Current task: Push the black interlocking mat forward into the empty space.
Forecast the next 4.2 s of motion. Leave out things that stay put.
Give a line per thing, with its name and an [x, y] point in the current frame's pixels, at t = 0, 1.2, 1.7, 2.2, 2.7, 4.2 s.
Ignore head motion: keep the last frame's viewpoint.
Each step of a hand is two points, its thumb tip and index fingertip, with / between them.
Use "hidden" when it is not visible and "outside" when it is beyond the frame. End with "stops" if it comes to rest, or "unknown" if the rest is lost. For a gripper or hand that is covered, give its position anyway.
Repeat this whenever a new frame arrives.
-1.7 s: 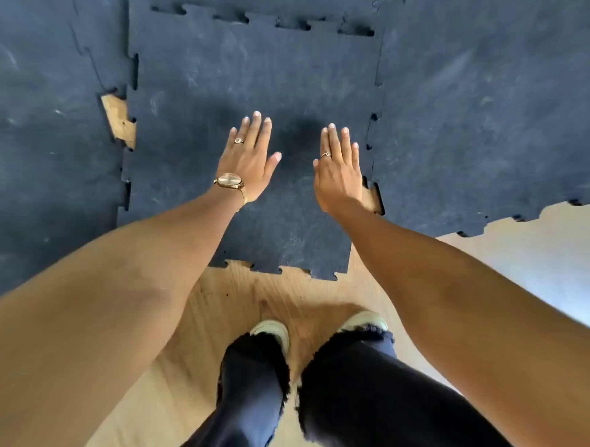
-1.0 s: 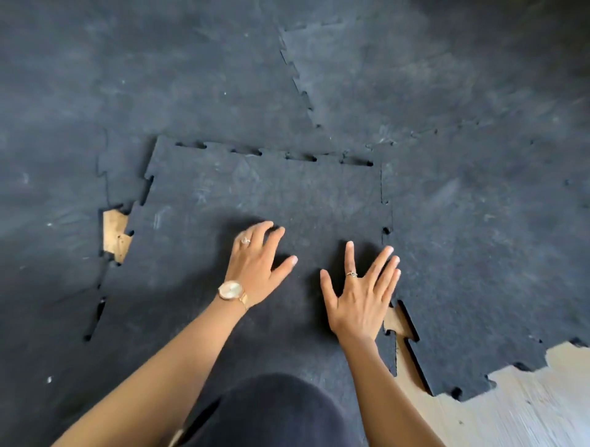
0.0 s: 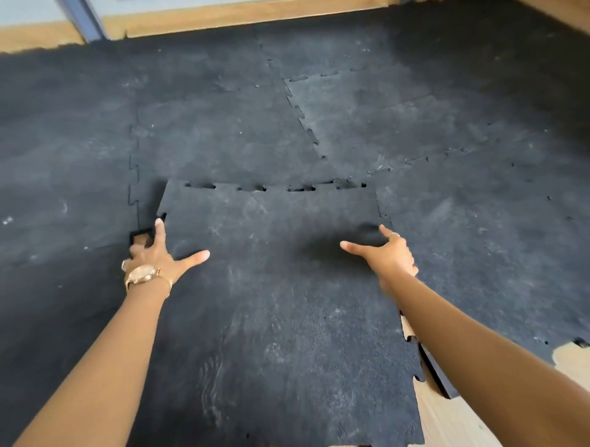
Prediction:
black interlocking rubber mat tile: [269, 290] [244, 301] [242, 305] [252, 308] [253, 305] [253, 281]
left hand: [209, 252]/[158, 220] [177, 296]/[126, 266] [175, 292]/[126, 265] [183, 300]/[134, 268] [183, 299]/[132, 269] [302, 263]/[297, 206]
right hand: [342, 244]/[381, 227] [345, 239]/[354, 213] [349, 236]/[352, 211] [352, 243]/[358, 219] [352, 241]/[356, 214] [318, 261]/[351, 215]

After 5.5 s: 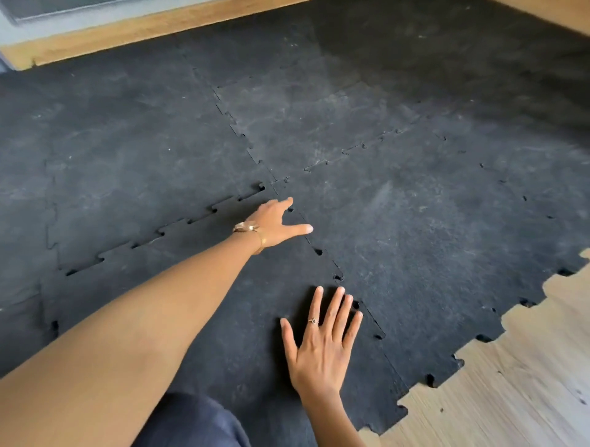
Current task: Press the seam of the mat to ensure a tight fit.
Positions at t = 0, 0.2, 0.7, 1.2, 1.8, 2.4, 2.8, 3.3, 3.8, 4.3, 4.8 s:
black interlocking rubber mat tile: [198, 327] [195, 325] [197, 318] [193, 328] [195, 325] [199, 316] [204, 308] [202, 300] [201, 301] [202, 301] [198, 306]
left hand: [311, 228]/[288, 197] [315, 231]/[313, 204] [313, 230]/[315, 187] [324, 270]/[321, 239] [324, 271]/[317, 241] [276, 263]/[246, 244] [273, 261]/[248, 246] [234, 236]/[206, 225] [235, 238]/[207, 227] [233, 236]/[206, 225] [176, 243]/[143, 242]
right hand: [287, 323]/[324, 296] [287, 321]/[322, 294] [291, 298]/[316, 269] [327, 340]/[366, 315] [328, 336]/[364, 308] [344, 266]/[376, 243] [296, 229]/[313, 201] [281, 207]/[307, 177] [262, 213]/[276, 182] [245, 175]/[260, 154] [276, 171]/[277, 177]

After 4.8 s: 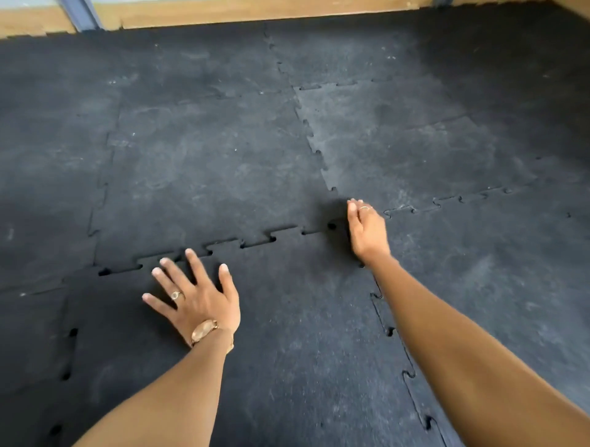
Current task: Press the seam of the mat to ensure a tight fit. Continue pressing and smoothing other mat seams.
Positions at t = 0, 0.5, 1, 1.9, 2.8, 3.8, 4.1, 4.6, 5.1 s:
black interlocking rubber mat tile: [230, 353] [231, 347] [227, 347] [226, 350] [232, 360] [242, 358] [245, 359] [233, 355] [250, 355]
left hand: [223, 270]/[187, 257] [233, 252]/[212, 263] [235, 254]/[207, 260] [211, 276]/[174, 259] [122, 309]/[83, 293] [99, 321]/[44, 312] [96, 325]/[40, 323] [97, 327]/[45, 326] [12, 393]/outside
right hand: [354, 209]/[350, 214] [356, 227]/[359, 210] [331, 154]/[334, 157] [273, 165]/[290, 140] [253, 203]/[276, 179] [190, 215]/[215, 192] [185, 216]/[209, 191] [118, 224]/[146, 196] [116, 221]/[139, 200]

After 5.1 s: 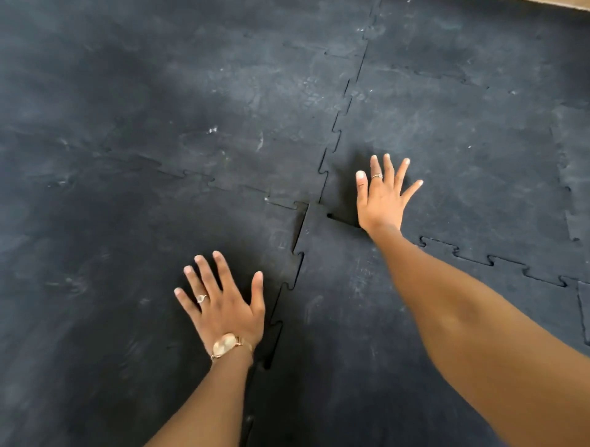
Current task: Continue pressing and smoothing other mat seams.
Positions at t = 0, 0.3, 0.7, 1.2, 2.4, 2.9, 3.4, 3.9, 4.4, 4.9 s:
black interlocking rubber mat tile: [424, 355] [419, 353] [425, 350] [427, 355] [426, 402] [420, 394] stops
left hand: [258, 277]/[214, 257] [254, 276]/[213, 256] [255, 277]/[215, 259] [252, 277]/[213, 258] [215, 308]/[209, 272] stops
right hand: [361, 174]/[376, 161] [293, 164]/[317, 135] [283, 188]/[308, 162] [291, 233]/[326, 208] [237, 352]/[289, 319] outside/[221, 384] [227, 328]/[260, 287] [252, 280]/[297, 244] [310, 237]/[357, 211] [316, 318]/[363, 258]

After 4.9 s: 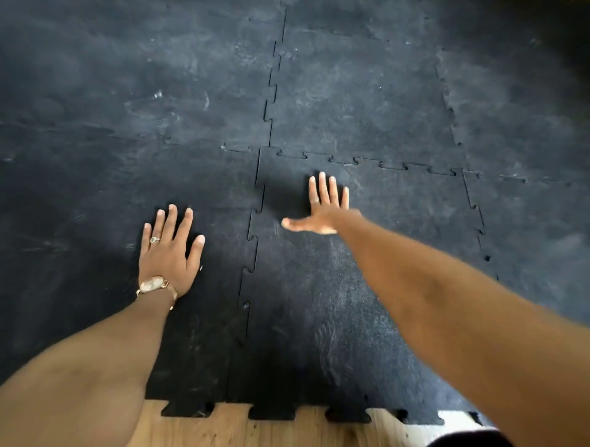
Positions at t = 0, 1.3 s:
left hand: [197, 238]/[185, 214] [299, 274]/[286, 241]
right hand: [283, 226]/[312, 178] [323, 274]/[344, 250]

